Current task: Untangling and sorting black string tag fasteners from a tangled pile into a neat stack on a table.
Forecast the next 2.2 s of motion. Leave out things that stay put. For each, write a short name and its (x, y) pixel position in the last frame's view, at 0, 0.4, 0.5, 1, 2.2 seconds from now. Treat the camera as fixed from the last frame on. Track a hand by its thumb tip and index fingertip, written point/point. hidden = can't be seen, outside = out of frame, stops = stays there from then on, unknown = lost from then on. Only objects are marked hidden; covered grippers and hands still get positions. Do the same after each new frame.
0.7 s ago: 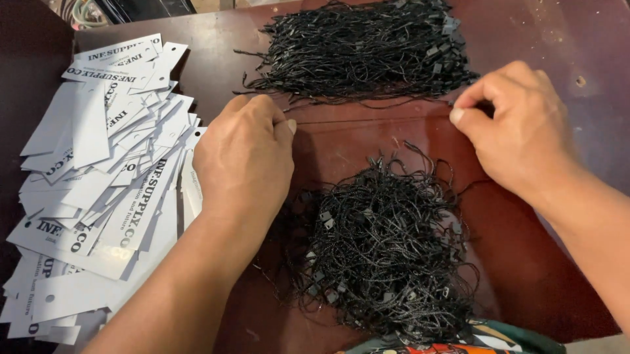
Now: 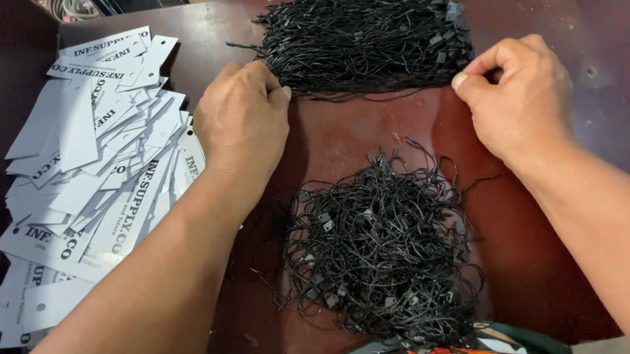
left hand: (280, 90)/(273, 104) (271, 85)/(268, 93) (268, 84)/(266, 90) (309, 97)/(299, 114) (495, 264)/(492, 194)
right hand: (464, 80)/(470, 80) (463, 82)/(468, 83) (465, 81)/(469, 85) (490, 67)/(492, 71) (486, 236)/(503, 240)

